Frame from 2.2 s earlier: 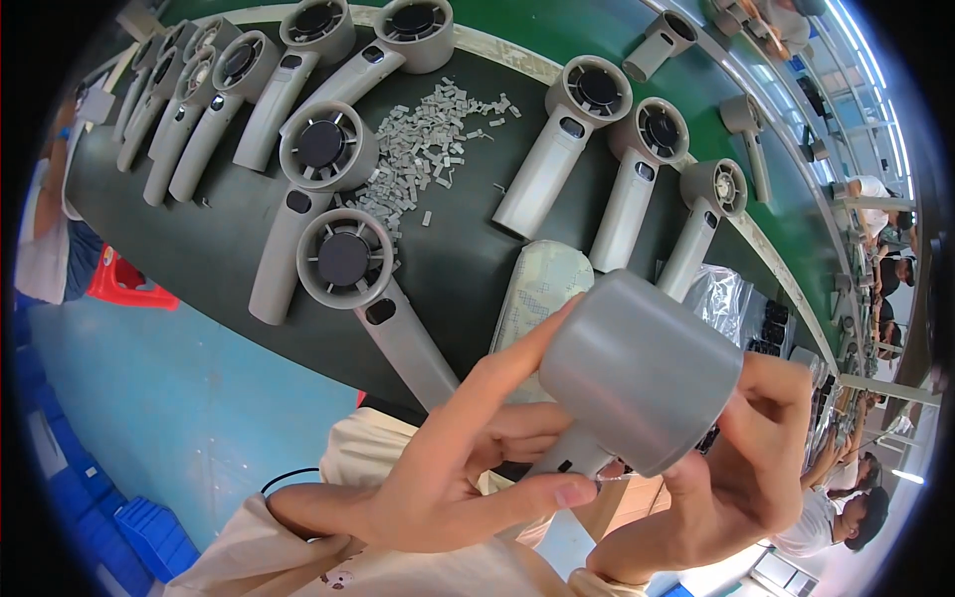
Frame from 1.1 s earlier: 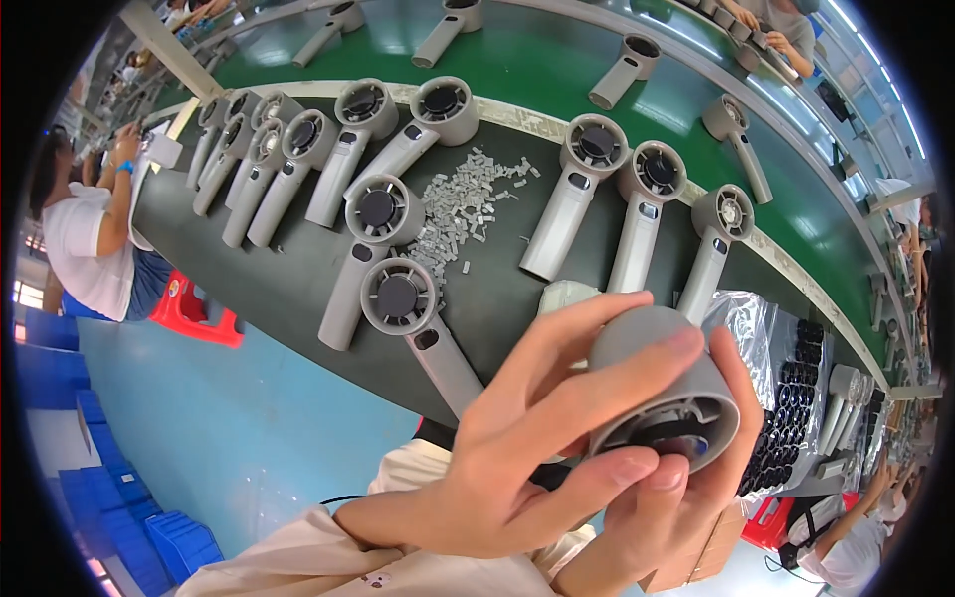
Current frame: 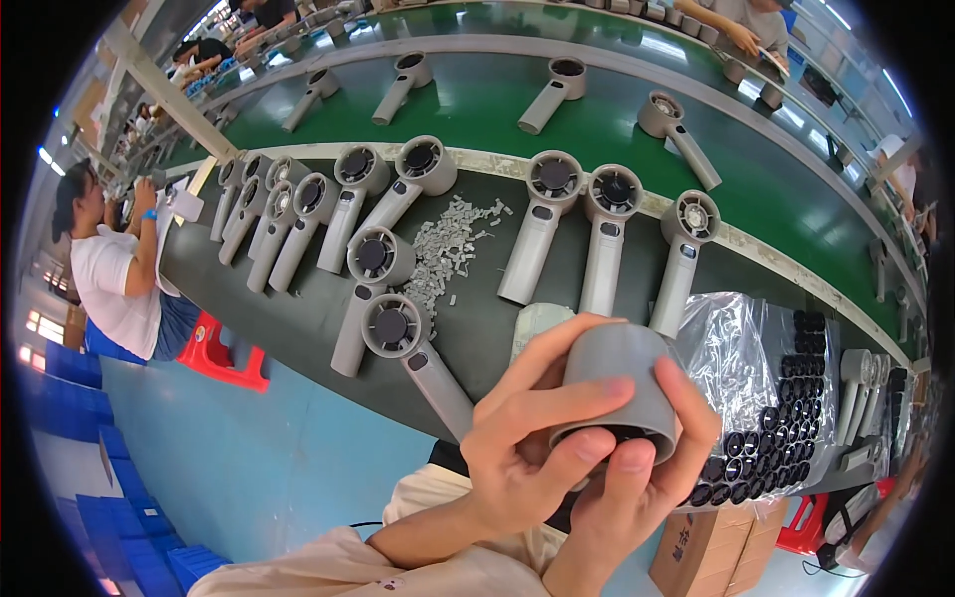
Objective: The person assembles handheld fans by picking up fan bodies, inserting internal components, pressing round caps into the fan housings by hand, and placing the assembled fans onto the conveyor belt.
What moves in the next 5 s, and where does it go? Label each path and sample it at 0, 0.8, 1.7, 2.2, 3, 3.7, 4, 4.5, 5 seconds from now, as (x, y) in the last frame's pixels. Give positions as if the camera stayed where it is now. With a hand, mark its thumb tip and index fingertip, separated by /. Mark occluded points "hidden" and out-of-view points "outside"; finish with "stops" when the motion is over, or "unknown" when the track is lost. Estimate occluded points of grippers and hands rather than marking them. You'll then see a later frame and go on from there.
gray handheld fan: (615, 396) (683, 443) (627, 454) (738, 446) (709, 464) (688, 473) (683, 459) (648, 460) (637, 483)
round black cap: (615, 440) (704, 492) (656, 541) (655, 525) hidden hidden hidden hidden hidden
left hand: (602, 449)/(616, 380) outside/(621, 528) (661, 583)/(643, 356) (654, 523)/(665, 407) (666, 544)/(670, 429) (676, 541)/(706, 481) (668, 521)/(688, 429) (638, 526)/(629, 436) (647, 547)/(658, 471)
right hand: (644, 460)/(657, 359) (745, 516)/(787, 404) (660, 547)/(733, 439) (679, 543)/(725, 418) (711, 465)/(698, 402) (715, 489)/(712, 421) (702, 471)/(675, 396) (719, 546)/(759, 428) (671, 531)/(709, 412)

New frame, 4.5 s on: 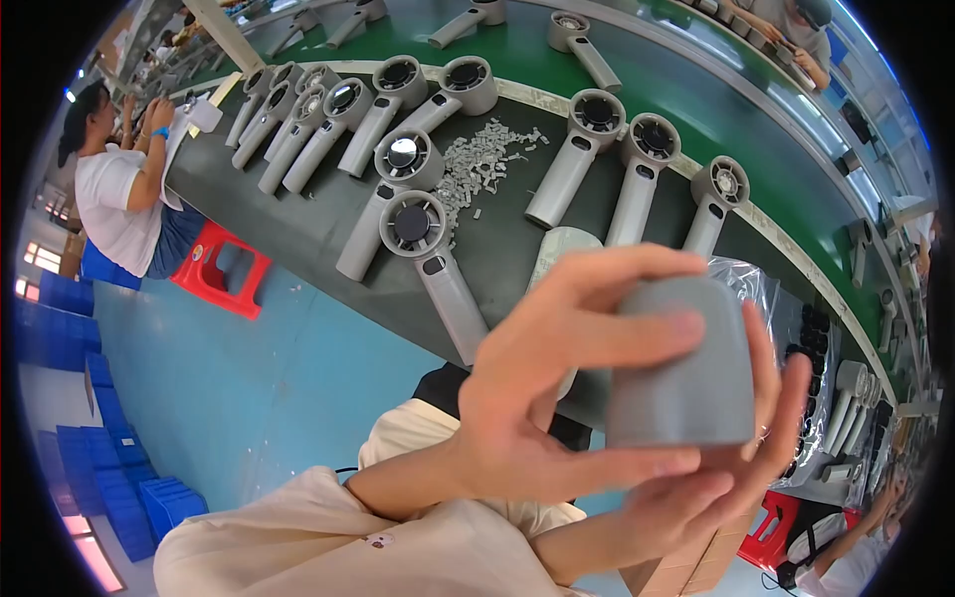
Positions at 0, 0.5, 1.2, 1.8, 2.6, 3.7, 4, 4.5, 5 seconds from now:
gray handheld fan: (680, 366) (671, 391) (650, 324) (648, 261) (711, 104) (626, 52) stops
gray handheld fan: (580, 45) (580, 45) (580, 45) (580, 45) (508, 40) (346, 126) (373, 146) (482, 201) (559, 228)
round black cap: hidden hidden (655, 271) (617, 195) hidden hidden hidden hidden hidden
small gray plastic clip: hidden hidden hidden hidden hidden hidden hidden (611, 260) (616, 229)
left hand: (661, 449)/(676, 315) (674, 470)/(699, 365) (648, 187)/(645, 145) (622, 192)/(600, 111) (520, 31)/(516, 24) (341, 195)/(372, 149) (342, 203)/(368, 177) (462, 289)/(489, 252) (517, 344)/(560, 306)
right hand: (754, 466)/(779, 361) (709, 442)/(729, 342) (621, 420)/(680, 342) (619, 331)/(654, 248) (702, 99)/(726, 122) (487, 225)/(484, 211) (486, 218)/(484, 211) (616, 272)/(630, 227) (630, 270)/(628, 240)

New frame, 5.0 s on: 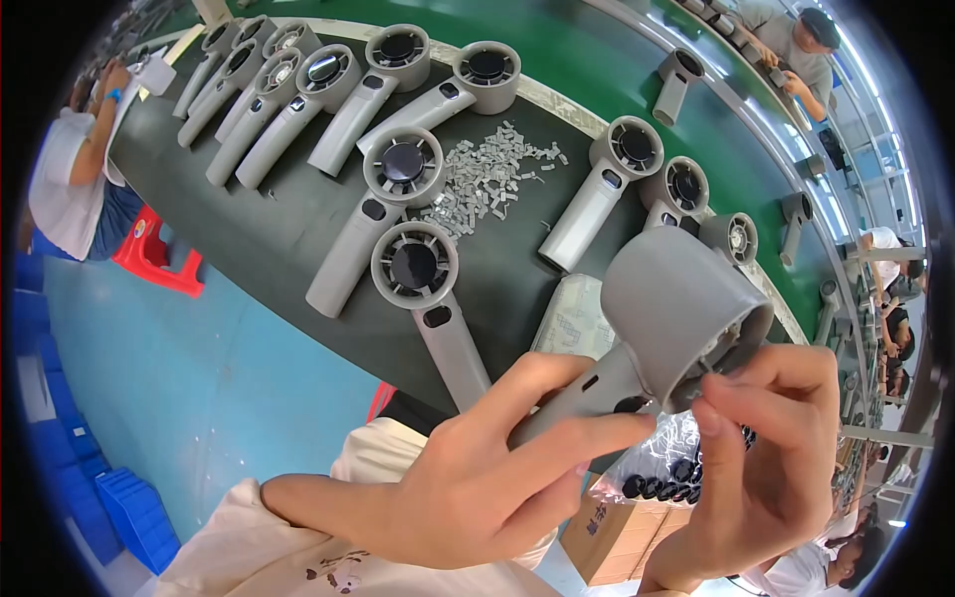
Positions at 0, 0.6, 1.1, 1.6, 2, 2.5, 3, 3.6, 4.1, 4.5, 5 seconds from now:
gray handheld fan: (649, 351) (646, 356) (606, 393) (575, 440) (613, 438) (620, 437) (652, 444) (640, 430) (654, 437) stops
round black cap: hidden hidden hidden (756, 395) (758, 398) (751, 400) (718, 454) (714, 446) (723, 461) stops
left hand: (560, 440)/(620, 417) (539, 459)/(622, 437) (551, 460)/(575, 369) (565, 501)/(581, 397) (587, 509)/(598, 382) (590, 488)/(595, 373) (615, 508)/(628, 346) (595, 510)/(604, 333) (595, 528)/(626, 330) (598, 516)/(624, 334) (588, 528)/(634, 338)
right hand: (706, 409)/(722, 394) (670, 415)/(701, 397) (786, 381)/(789, 379) (752, 399)/(763, 385) (759, 401)/(774, 391) (745, 403)/(758, 394) (715, 497)/(739, 467) (674, 477)/(750, 445) (669, 494)/(745, 446) (669, 487)/(742, 446) (664, 488)/(737, 444)

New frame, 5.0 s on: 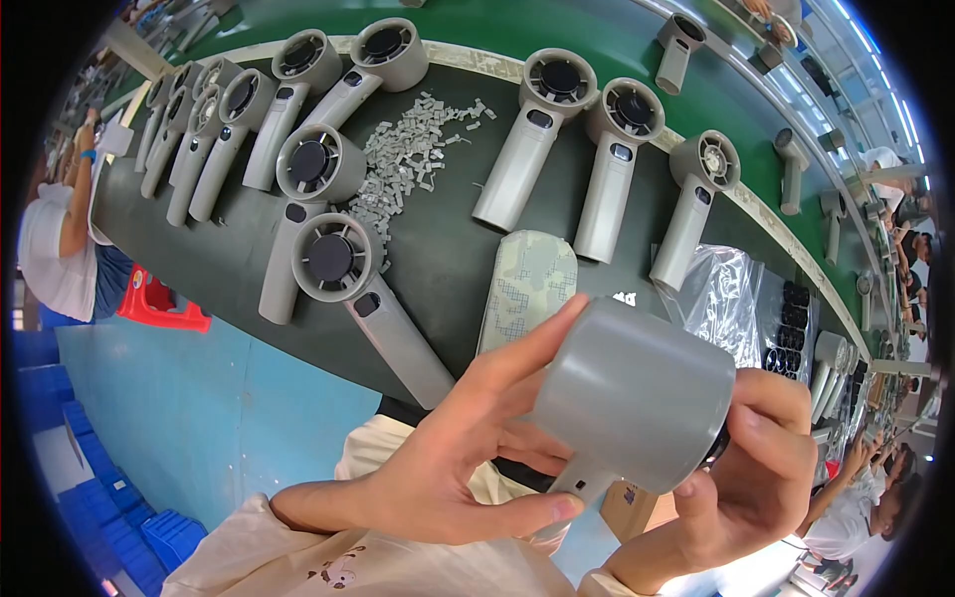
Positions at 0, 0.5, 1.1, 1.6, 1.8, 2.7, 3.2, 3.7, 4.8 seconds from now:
gray handheld fan: (622, 410) (629, 419) (629, 424) (648, 402) (634, 398) (682, 454) (679, 494) (712, 506) (641, 430)
round black cap: (718, 440) hidden hidden (699, 437) (652, 437) (662, 515) (656, 554) (684, 554) (656, 539)
left hand: (559, 523)/(562, 293) (568, 500)/(572, 302) (565, 527)/(588, 309) (588, 512)/(592, 296) (560, 482)/(550, 263) (664, 552)/(701, 426) (658, 587)/(671, 475) (672, 564)/(758, 480) outside/(611, 318)
right hand: (642, 475)/(729, 417) (649, 478)/(709, 397) (643, 507)/(710, 415) (726, 445)/(727, 322) (698, 456)/(685, 332) (689, 544)/(750, 420) (634, 563)/(734, 443) (631, 546)/(757, 474) (673, 558)/(740, 422)

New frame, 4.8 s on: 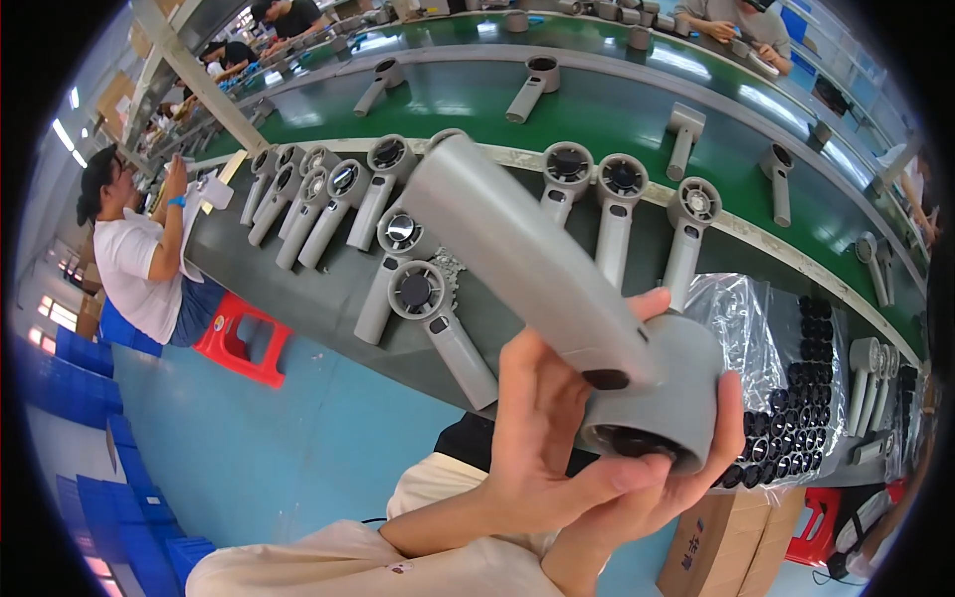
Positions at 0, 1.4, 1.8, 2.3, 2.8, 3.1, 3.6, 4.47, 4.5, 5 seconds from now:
gray handheld fan: (597, 336) (546, 292) (582, 348) (573, 347) (564, 347) (563, 349) (560, 336) (568, 342) (571, 341) (568, 333)
round black cap: (637, 442) (538, 348) (560, 415) (544, 416) (539, 417) (543, 421) hidden hidden hidden hidden
small white plastic piece: hidden (632, 431) (630, 425) (627, 417) (589, 405) (590, 392) hidden hidden hidden hidden
left hand: (647, 506)/(565, 270) (524, 337)/(514, 262) (554, 416)/(540, 331) (541, 420)/(538, 346) (536, 430)/(537, 341) (538, 436)/(535, 340) (546, 427)/(517, 329) (549, 431)/(530, 342) (550, 431)/(531, 344) (550, 421)/(534, 335)
right hand: (656, 460)/(720, 373) (633, 447)/(646, 418) (600, 452)/(604, 440) (629, 432)/(635, 409) (604, 427)/(596, 394) (613, 420)/(591, 388) (574, 410)/(570, 382) (572, 416)/(565, 405) (573, 417)/(566, 406) (569, 407)/(566, 394)

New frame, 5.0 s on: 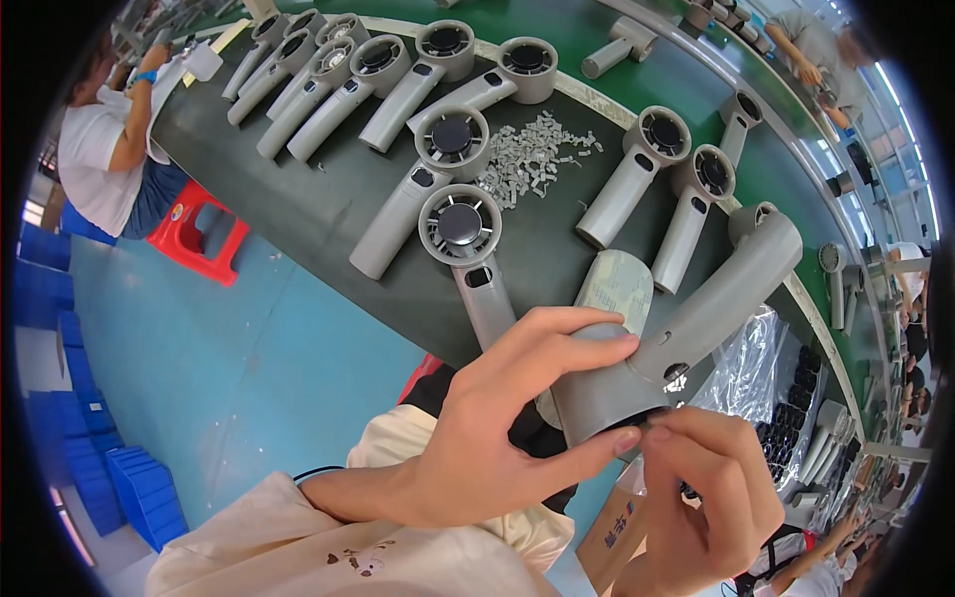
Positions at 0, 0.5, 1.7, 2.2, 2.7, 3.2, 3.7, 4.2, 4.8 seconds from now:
gray handheld fan: (664, 351) (668, 357) (656, 335) (642, 329) (648, 338) (640, 331) (424, 165) (307, 224) (370, 177)
round black cap: hidden hidden hidden (609, 420) (553, 371) (476, 304) (389, 228) (278, 268) (335, 209)
left hand: (609, 438)/(630, 343) (607, 466)/(625, 349) (604, 461)/(605, 327) (591, 442)/(591, 322) (593, 458)/(593, 332) (588, 447)/(579, 324) (352, 211)/(395, 166) (267, 249)/(286, 226) (322, 189)/(330, 169)
right hand: (655, 442)/(676, 440) (659, 451)/(672, 436) (649, 424)/(652, 398) (610, 446)/(622, 398) (675, 452)/(648, 407) (644, 446)/(623, 405) (756, 460)/(758, 388) (731, 394)/(731, 368) (744, 349)/(744, 325)

